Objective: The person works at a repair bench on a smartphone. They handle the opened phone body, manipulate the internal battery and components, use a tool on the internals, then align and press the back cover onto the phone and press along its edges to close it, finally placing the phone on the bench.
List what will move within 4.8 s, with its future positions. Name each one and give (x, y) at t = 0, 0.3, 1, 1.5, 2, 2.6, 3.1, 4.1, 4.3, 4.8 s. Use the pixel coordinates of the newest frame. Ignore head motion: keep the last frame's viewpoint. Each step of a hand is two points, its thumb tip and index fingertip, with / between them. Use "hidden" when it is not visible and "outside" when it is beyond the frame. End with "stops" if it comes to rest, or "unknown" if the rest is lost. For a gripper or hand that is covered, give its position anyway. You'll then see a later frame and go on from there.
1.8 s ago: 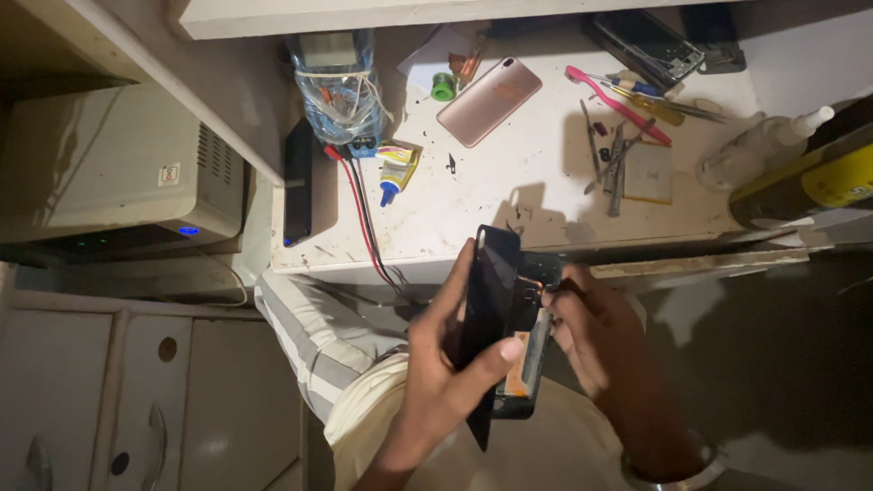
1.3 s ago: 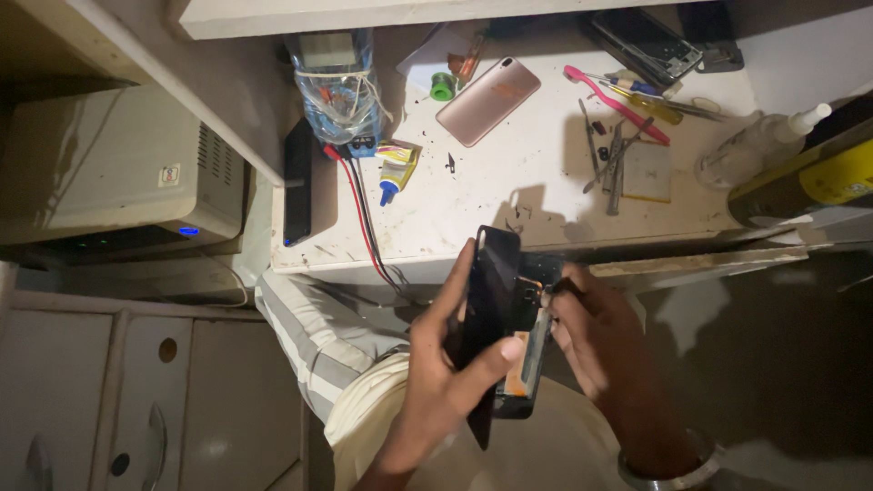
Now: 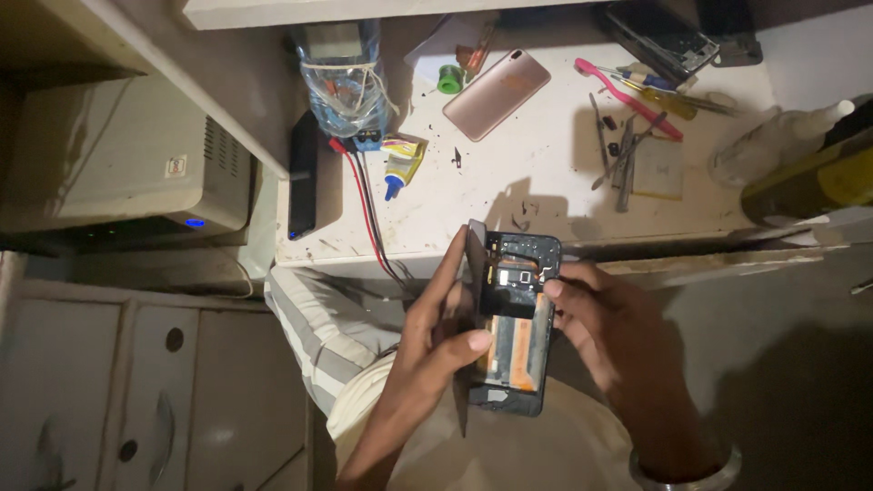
opened smartphone body: (516, 325) (519, 315) (520, 305) (524, 301) (530, 301) (534, 301) (536, 311) (526, 309) stops
dark blue phone back cover: (468, 325) (473, 323) (475, 334) (484, 325) (493, 310) (500, 306) (514, 323) (504, 319) (504, 318) (493, 316)
left hand: (484, 338)/(461, 236) (488, 341)/(466, 239) (495, 357)/(471, 255) (507, 344)/(472, 246) (516, 335)/(472, 231) (528, 330)/(482, 226) (542, 364)/(495, 238) (528, 358)/(484, 237) (528, 357)/(483, 234) (522, 352)/(473, 235)
right hand: (559, 310)/(544, 291) (567, 300)/(547, 282) (581, 303)/(563, 275) (583, 299)/(564, 276) (582, 306)/(563, 278) (587, 295)/(570, 275) (572, 286)/(561, 283) (562, 284)/(557, 290) (561, 287)/(557, 289) (559, 281)/(551, 273)

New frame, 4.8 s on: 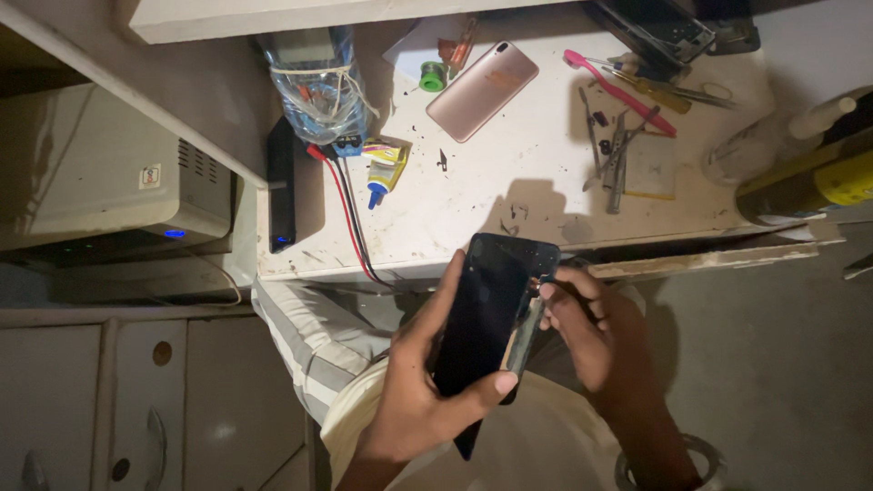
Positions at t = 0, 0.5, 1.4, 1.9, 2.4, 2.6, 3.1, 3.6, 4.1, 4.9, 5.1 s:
opened smartphone body: (510, 321) (504, 321) (500, 328) (497, 331) (502, 336) (504, 337) (500, 338) (501, 345) (503, 347) (499, 353) (500, 354)
dark blue phone back cover: (479, 340) (471, 332) (464, 315) (465, 317) (471, 323) (473, 325) (471, 331) (462, 332) (468, 343) stops
left hand: (509, 379)/(457, 252) (505, 363)/(451, 245) (496, 345)/(442, 234) (497, 347)/(439, 232) (507, 357)/(442, 233) (507, 357)/(442, 233) (504, 367)/(440, 241) (493, 363)/(438, 245) (500, 381)/(443, 253) (492, 385)/(432, 252) (496, 390)/(439, 257)
right hand: (549, 292)/(541, 283) (541, 297)/(529, 290) (532, 297)/(517, 298) (525, 313)/(511, 302) (529, 315)/(520, 312) (527, 315)/(517, 308) (519, 313)/(512, 305) (532, 313)/(522, 311) (528, 321)/(527, 327) stops

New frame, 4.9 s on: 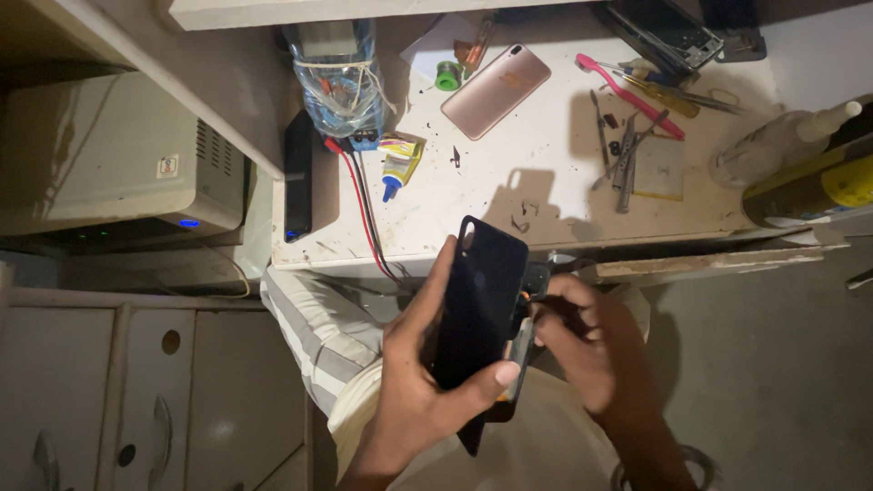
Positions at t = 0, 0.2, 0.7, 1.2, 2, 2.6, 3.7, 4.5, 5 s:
opened smartphone body: (511, 340) (513, 341) (508, 339) (489, 324) (498, 335) (467, 350) (447, 292) (452, 238) (456, 237)
dark blue phone back cover: (479, 327) (481, 332) (476, 321) (489, 323) (498, 335) (467, 350) (447, 292) (452, 238) (456, 237)
left hand: (508, 366)/(450, 238) (513, 370)/(456, 244) (509, 355)/(442, 240) (523, 356)/(443, 246) (481, 334)/(480, 287) (429, 314)/(502, 322) (409, 269)/(468, 264) (421, 221)/(472, 214) (420, 217)/(483, 214)
right hand: (541, 314)/(532, 315) (538, 314)/(534, 313) (538, 306)/(529, 294) (554, 299)/(529, 294) (558, 295)/(539, 299) (517, 302)/(504, 285) (569, 267)/(568, 260) (613, 145)/(621, 143) (594, 111)/(616, 116)

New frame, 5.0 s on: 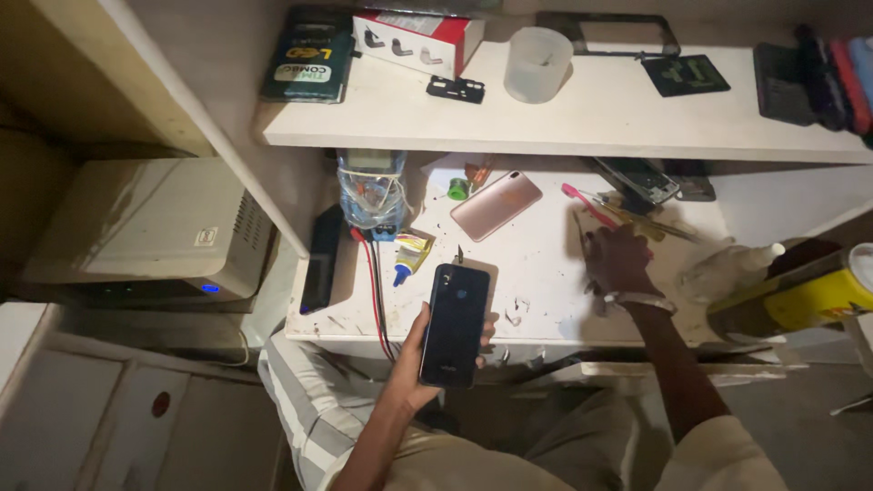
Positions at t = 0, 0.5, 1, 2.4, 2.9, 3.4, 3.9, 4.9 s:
opened smartphone body: (454, 325) (477, 352) (481, 359) (479, 364) (477, 391) (482, 399) (488, 407) (491, 411)
dark blue phone back cover: (454, 325) (477, 352) (481, 359) (479, 364) (477, 393) (483, 402) (492, 415) (497, 423)
small black camera lens cover: hidden (497, 274) (489, 291) hidden hidden hidden hidden hidden
left hand: (424, 303)/(480, 306) (446, 325)/(500, 331) (452, 331)/(504, 336) (447, 332)/(503, 339) (450, 347)/(511, 359) (453, 354)/(518, 369) (460, 366)/(525, 382) (467, 368)/(537, 400)
right hand: (579, 228)/(597, 234) (503, 279)/(504, 265) (499, 289)/(500, 280) (507, 296)/(483, 294) (504, 325)/(487, 322) (516, 334)/(495, 330) (517, 338)/(500, 339) (514, 346)/(508, 340)

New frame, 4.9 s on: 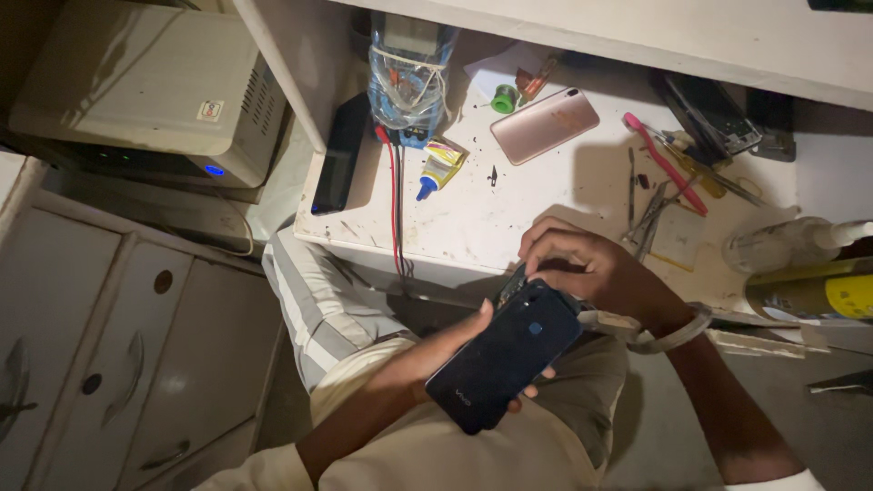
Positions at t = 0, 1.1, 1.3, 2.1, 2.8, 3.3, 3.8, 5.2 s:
opened smartphone body: (499, 344) (503, 347) (504, 349) (499, 326) (500, 315) (503, 314) (510, 322) (513, 340)
dark blue phone back cover: (503, 356) (509, 360) (510, 361) (499, 328) (500, 315) (503, 314) (510, 324) (513, 341)
left hand: (482, 298)/(547, 341) (486, 303)/(549, 349) (488, 306)/(550, 348) (470, 282)/(535, 311) (466, 276)/(524, 288) (472, 277)/(527, 287) (483, 284)/(546, 310) (507, 306)/(529, 287)
right hand: (540, 286)/(535, 279) (546, 282)/(537, 275) (543, 284)/(537, 282) (542, 284)/(553, 243) (479, 407)/(503, 274) (477, 405)/(498, 267) (536, 265)/(539, 244) (538, 267)/(527, 269)

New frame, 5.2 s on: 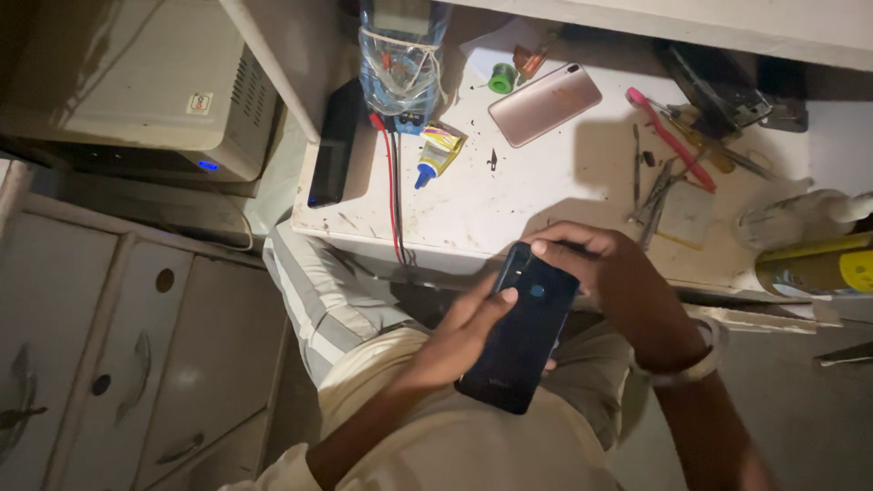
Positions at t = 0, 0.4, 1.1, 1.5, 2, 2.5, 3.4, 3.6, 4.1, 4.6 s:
opened smartphone body: (518, 327) (518, 331) (514, 345) (512, 345) (513, 346) (511, 349) (510, 351) (512, 353) (515, 347) (523, 344)
dark blue phone back cover: (518, 329) (518, 333) (514, 347) (512, 346) (513, 347) (511, 350) (510, 352) (512, 354) (515, 349) (523, 345)
small black camera lens cover: (520, 261) (521, 265) (511, 278) (510, 278) (514, 280) (512, 284) (509, 289) (512, 293) (519, 282) (526, 276)
left hand: (511, 294)/(533, 273) (512, 294)/(536, 288) (498, 279)/(505, 287) (501, 284)/(505, 292) (507, 283)/(507, 304) (501, 285)/(507, 312) (494, 283)/(500, 308) (497, 280)/(490, 319) (509, 315)/(509, 290) (504, 319)/(513, 284)
right hand: (541, 253)/(530, 254) (538, 257)/(531, 255) (530, 277)/(518, 267) (528, 283)/(516, 268) (533, 276)/(515, 271) (530, 279)/(511, 276) (533, 286)/(511, 276) (535, 288)/(511, 276) (539, 275)/(528, 267) (549, 280)/(542, 269)

